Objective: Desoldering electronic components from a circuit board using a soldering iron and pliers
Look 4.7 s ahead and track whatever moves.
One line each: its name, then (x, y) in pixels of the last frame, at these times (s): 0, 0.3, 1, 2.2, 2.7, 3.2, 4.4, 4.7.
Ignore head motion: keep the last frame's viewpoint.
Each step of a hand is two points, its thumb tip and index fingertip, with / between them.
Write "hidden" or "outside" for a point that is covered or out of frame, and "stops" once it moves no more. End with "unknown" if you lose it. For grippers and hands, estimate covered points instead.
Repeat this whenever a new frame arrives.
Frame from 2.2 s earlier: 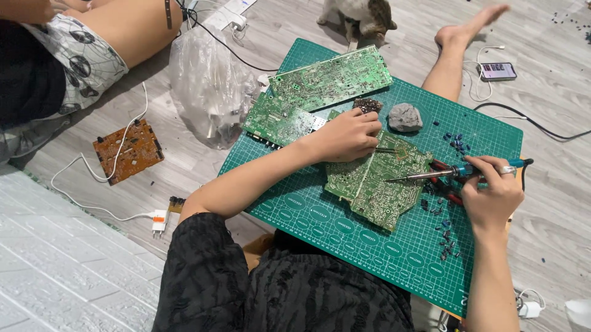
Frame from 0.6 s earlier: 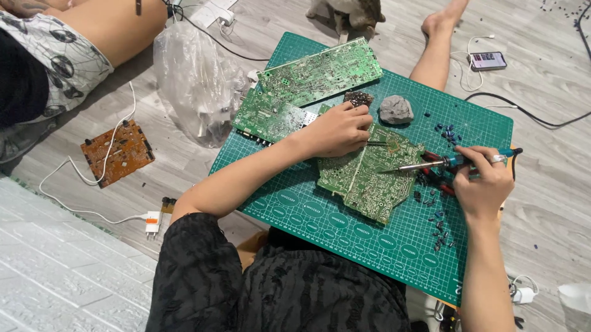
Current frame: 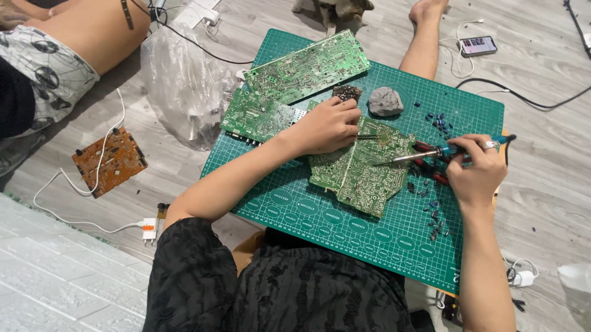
teal-handled soldering iron: (444, 151) (446, 151) (451, 152) (452, 154) (454, 172) (452, 165) stops
left hand: (355, 138)/(347, 131) (355, 137)/(348, 132) (359, 139)/(349, 136) (358, 132)/(350, 127) (360, 125)/(354, 123) (356, 121)/(353, 118) (355, 128)/(350, 119) (353, 126)/(352, 119)
right hand: (464, 155)/(451, 142) (464, 156)/(454, 141) (470, 155)/(458, 142) (469, 144)/(507, 140) (461, 148)/(452, 158) (463, 144)/(450, 156) stops

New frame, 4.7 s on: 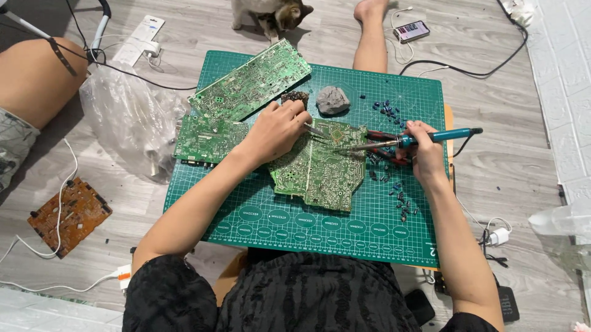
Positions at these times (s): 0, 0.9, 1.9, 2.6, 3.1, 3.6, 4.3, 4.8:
metal tweezers: (313, 130) (315, 131) (316, 134) (318, 135) (319, 133) (318, 138) (319, 134) (319, 142)
left hand: (306, 127)/(302, 120) (308, 123)/(304, 123) (311, 126)/(306, 125) (307, 130)/(306, 131) (307, 131)/(309, 130) (310, 137)/(308, 136) (308, 134)/(311, 129) (309, 140)/(310, 138)

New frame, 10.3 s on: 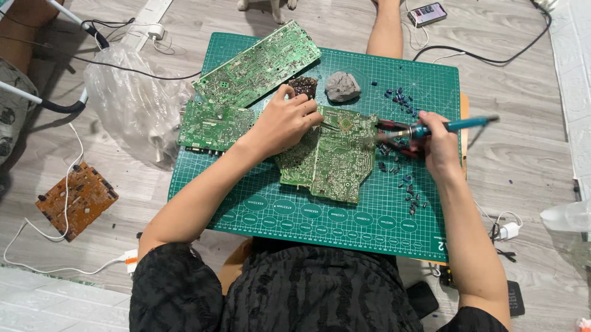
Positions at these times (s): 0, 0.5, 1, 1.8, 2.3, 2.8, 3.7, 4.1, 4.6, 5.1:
left hand: (320, 117)/(313, 119) (317, 120)/(315, 117) (318, 119)/(316, 116) (316, 122)/(321, 114) (320, 121)/(323, 111) (317, 119)/(326, 110) (314, 123)/(324, 110) (316, 121)/(322, 112) (315, 124)/(322, 112) (317, 120)/(316, 117)

